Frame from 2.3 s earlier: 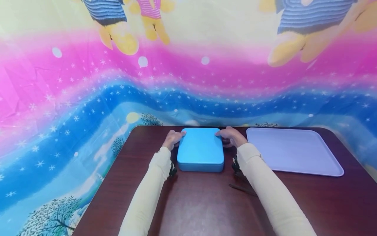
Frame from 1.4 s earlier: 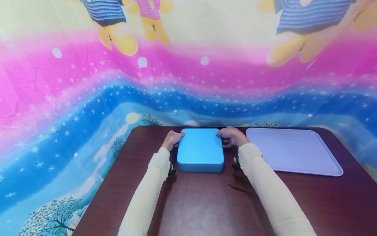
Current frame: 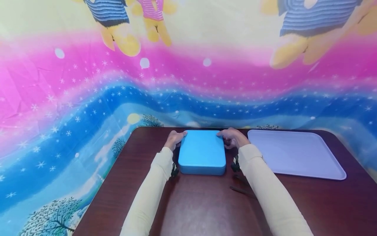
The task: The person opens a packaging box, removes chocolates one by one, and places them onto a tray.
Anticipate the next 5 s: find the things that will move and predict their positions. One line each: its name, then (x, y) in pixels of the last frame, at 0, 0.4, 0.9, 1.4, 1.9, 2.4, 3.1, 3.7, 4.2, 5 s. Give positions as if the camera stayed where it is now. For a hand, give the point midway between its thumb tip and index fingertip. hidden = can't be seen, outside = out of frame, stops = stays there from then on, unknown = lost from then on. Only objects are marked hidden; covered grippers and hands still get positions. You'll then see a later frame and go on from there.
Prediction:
blue square tin lid: (202, 148) (202, 149) (203, 148) (202, 148) (202, 148) (201, 146) (200, 129) (197, 131) (191, 131) (165, 142)
blue tin box with compartments: (202, 170) (203, 170) (204, 171) (202, 170) (202, 170) (202, 170) (202, 170) (202, 170) (202, 170) (205, 153)
left hand: (185, 135) (186, 135) (187, 134) (187, 135) (187, 136) (181, 132) (175, 122) (181, 129) (171, 131) (147, 139)
right hand: (222, 136) (222, 136) (222, 132) (227, 133) (223, 135) (220, 133) (225, 126) (221, 129) (221, 130) (225, 146)

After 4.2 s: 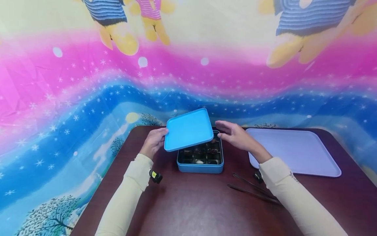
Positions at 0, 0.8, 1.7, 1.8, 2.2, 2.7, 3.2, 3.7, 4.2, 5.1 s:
blue square tin lid: (188, 130) (163, 141) (157, 151) (157, 151) (158, 153) stops
left hand: (169, 129) (145, 138) (140, 146) (140, 146) (141, 147) (143, 150) (143, 144) (174, 136) (184, 144) (186, 145)
right hand: (218, 128) (223, 145) (224, 145) (224, 145) (226, 146) (226, 146) (226, 147) (226, 147) (234, 154) (263, 195)

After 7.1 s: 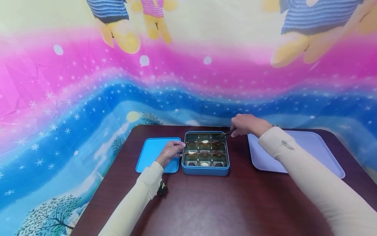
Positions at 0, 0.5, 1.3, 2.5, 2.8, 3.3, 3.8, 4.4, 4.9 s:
metal tongs: (228, 134) (226, 135) (224, 135) (261, 124) (271, 128) (278, 132) (277, 130) (241, 126) (222, 132)
brown square chocolate: (217, 142) (217, 142) (216, 141) (244, 130) (257, 132) (264, 138) stops
right hand: (234, 136) (232, 137) (232, 135) (265, 127) (277, 129) (284, 135) (280, 133) (245, 128) (228, 133)

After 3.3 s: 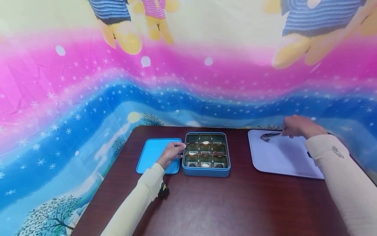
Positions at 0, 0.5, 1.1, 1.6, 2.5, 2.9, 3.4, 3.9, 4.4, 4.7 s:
metal tongs: (279, 134) (278, 131) (242, 128) (223, 134) (217, 134) (216, 134) (214, 136) (215, 135) (219, 132) (223, 130)
right hand: (285, 137) (281, 134) (246, 129) (229, 135) (220, 136) (219, 138) (220, 139) (220, 138) (223, 134) (226, 131)

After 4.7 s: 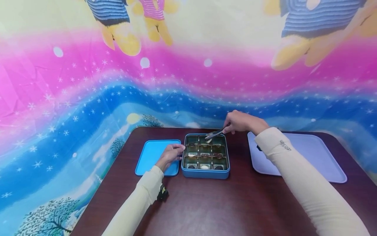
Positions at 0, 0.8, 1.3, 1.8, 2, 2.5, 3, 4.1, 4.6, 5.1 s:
metal tongs: (222, 131) (254, 122) (280, 127) (298, 134) (301, 136) (304, 140) (287, 133) (220, 131) (211, 133) (206, 134)
white chocolate piece: (209, 140) (237, 129) (261, 131) (278, 138) (281, 140) stops
right hand: (225, 133) (259, 125) (285, 128) (304, 137) (308, 140) (311, 144) (293, 137) (225, 131) (216, 134) (211, 136)

